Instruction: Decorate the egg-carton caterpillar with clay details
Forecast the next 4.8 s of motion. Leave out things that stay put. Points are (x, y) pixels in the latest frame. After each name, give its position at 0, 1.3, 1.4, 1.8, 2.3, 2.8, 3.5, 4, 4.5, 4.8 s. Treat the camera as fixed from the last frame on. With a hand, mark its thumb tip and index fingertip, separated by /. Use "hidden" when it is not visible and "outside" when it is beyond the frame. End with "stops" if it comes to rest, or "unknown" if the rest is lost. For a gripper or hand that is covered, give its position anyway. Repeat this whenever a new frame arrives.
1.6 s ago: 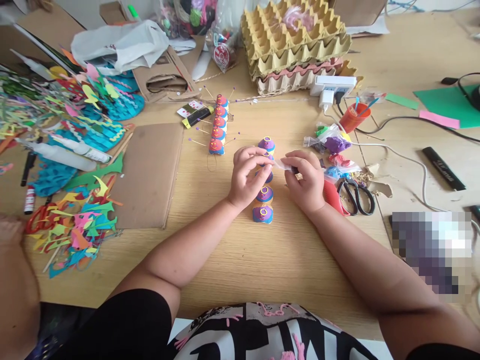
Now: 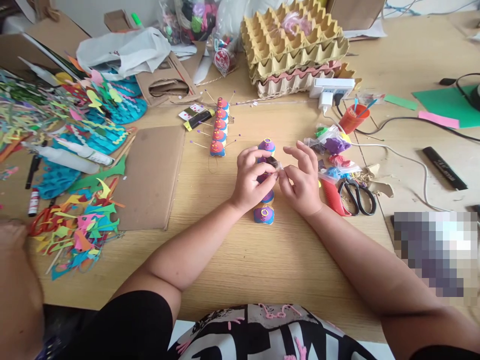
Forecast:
left hand: (277, 172)/(273, 174) (273, 174)/(274, 176) (273, 173)/(273, 177) (271, 172)/(271, 178) (264, 166)/(270, 168) (261, 157)/(259, 160) (269, 164)/(270, 167) (256, 159)/(268, 161) (270, 166)/(274, 163) (275, 170)/(274, 166)
right hand: (280, 172)/(279, 178) (277, 174)/(278, 179) (278, 174)/(278, 180) (282, 174)/(282, 182) (269, 182)/(276, 151) (282, 169)/(276, 150) (286, 164)/(281, 164) (284, 164)/(288, 166) (288, 163)/(292, 163) (282, 168)/(289, 167)

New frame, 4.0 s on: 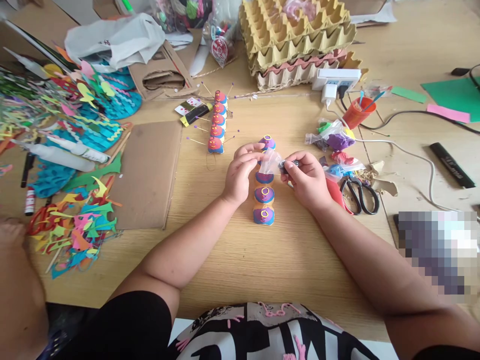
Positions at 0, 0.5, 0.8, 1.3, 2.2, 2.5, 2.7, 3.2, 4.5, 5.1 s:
small clear bag of black clay: (277, 163) (283, 162) (281, 166) (280, 167) (279, 166) (279, 167) (278, 166) (297, 153) (284, 167) (292, 163)
left hand: (255, 157)/(268, 158) (270, 163)/(274, 161) (275, 168)/(274, 164) (278, 169)/(277, 163) (277, 169)/(279, 162) (275, 167)/(276, 163) (274, 165)/(275, 164) (267, 157)/(268, 155) (282, 172)/(275, 169) (274, 163)/(272, 153)
right hand: (285, 162)/(288, 163) (289, 161)/(292, 161) (283, 167)/(290, 165) (278, 170)/(286, 165) (280, 167)/(284, 163) (278, 169)/(283, 164) (278, 168)/(282, 165) (298, 150)/(303, 152) (282, 166)/(281, 168) (291, 157)/(290, 163)

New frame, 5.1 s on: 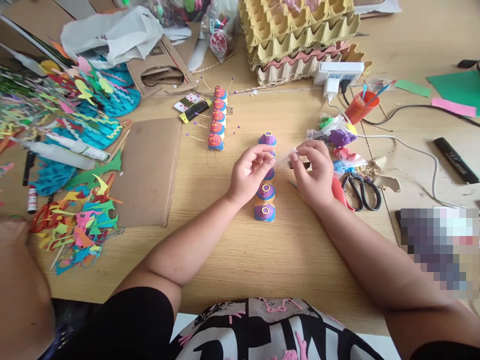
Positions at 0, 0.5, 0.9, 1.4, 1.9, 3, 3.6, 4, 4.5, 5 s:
small clear bag of black clay: (293, 159) (289, 151) (294, 149) stops
tiny piece of black clay: (273, 156) (271, 153) (273, 154) (272, 161) hidden hidden (281, 164) (278, 161) hidden hidden
left hand: (275, 159)/(272, 149) (270, 154)/(274, 155) (271, 153)/(276, 161) (266, 153)/(277, 163) (251, 146)/(258, 144) (269, 154)/(269, 152) (283, 166)/(280, 165) (277, 161)/(277, 158) (262, 157)/(268, 147) (258, 157)/(265, 147)
right hand: (292, 153)/(291, 159) (292, 162)/(287, 140) (275, 169)/(274, 154) (281, 165)/(278, 164) (271, 169)/(279, 178) (285, 158)/(285, 165) (282, 162)/(281, 170) (280, 162)/(280, 166) (280, 169)/(278, 169) (276, 172)/(276, 174)

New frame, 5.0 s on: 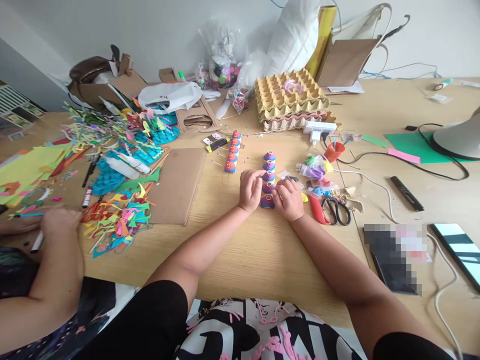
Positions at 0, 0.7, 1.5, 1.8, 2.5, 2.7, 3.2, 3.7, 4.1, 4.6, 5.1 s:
left hand: (260, 179)/(265, 173) (266, 195)/(267, 192) (272, 198)/(272, 198) (271, 197)/(271, 198) (271, 197)/(271, 198) (270, 197)/(270, 198) (271, 198)/(271, 198) (269, 196)/(270, 196) (265, 193)/(269, 193) (264, 192)/(266, 194) (265, 191)/(265, 192)
right hand: (272, 191)/(272, 192) (277, 192)/(277, 198) (274, 195)/(274, 201) (273, 195)/(273, 201) (273, 196)/(272, 199) (273, 196)/(271, 199) (273, 196)/(272, 201) (276, 192)/(278, 197) (282, 189)/(283, 196) (282, 188)/(285, 197) (278, 189)/(280, 196)

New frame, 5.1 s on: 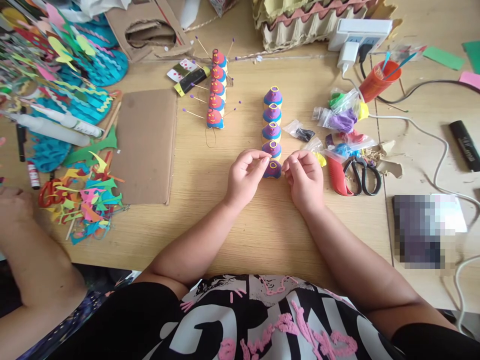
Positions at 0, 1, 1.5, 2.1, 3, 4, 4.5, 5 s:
left hand: (270, 157)/(269, 157) (262, 153)/(262, 154) (262, 153)/(262, 151) (265, 156)/(263, 156) (271, 163)/(270, 155) (266, 178)/(279, 155) (263, 167)/(270, 144) (273, 171)/(272, 145)
right hand: (290, 153)/(290, 163) (292, 150)/(290, 159) (294, 150)/(295, 159) (297, 150)/(298, 158) (297, 150)/(298, 158) (298, 150)/(301, 157) (297, 149)/(298, 158) (286, 155)/(284, 160)

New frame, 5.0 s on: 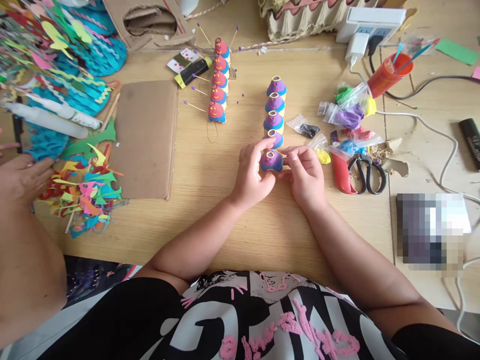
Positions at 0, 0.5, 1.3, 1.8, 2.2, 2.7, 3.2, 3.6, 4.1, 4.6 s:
left hand: (276, 168)/(276, 141) (272, 167)/(280, 147) (279, 163)/(279, 163) (281, 163)/(281, 157) (279, 162)/(281, 160) (280, 165)/(283, 163) (280, 164)/(281, 164) (281, 165)/(282, 166) (272, 157)/(276, 155) (277, 159)/(274, 159)
right hand: (291, 151)/(288, 156) (296, 148)/(292, 159) (295, 152)/(281, 165) (286, 158)/(283, 165) (283, 161)/(282, 165) (285, 161)/(283, 166) (284, 164)/(281, 168) (283, 163)/(281, 168) (291, 151)/(289, 155) (295, 148)/(289, 159)

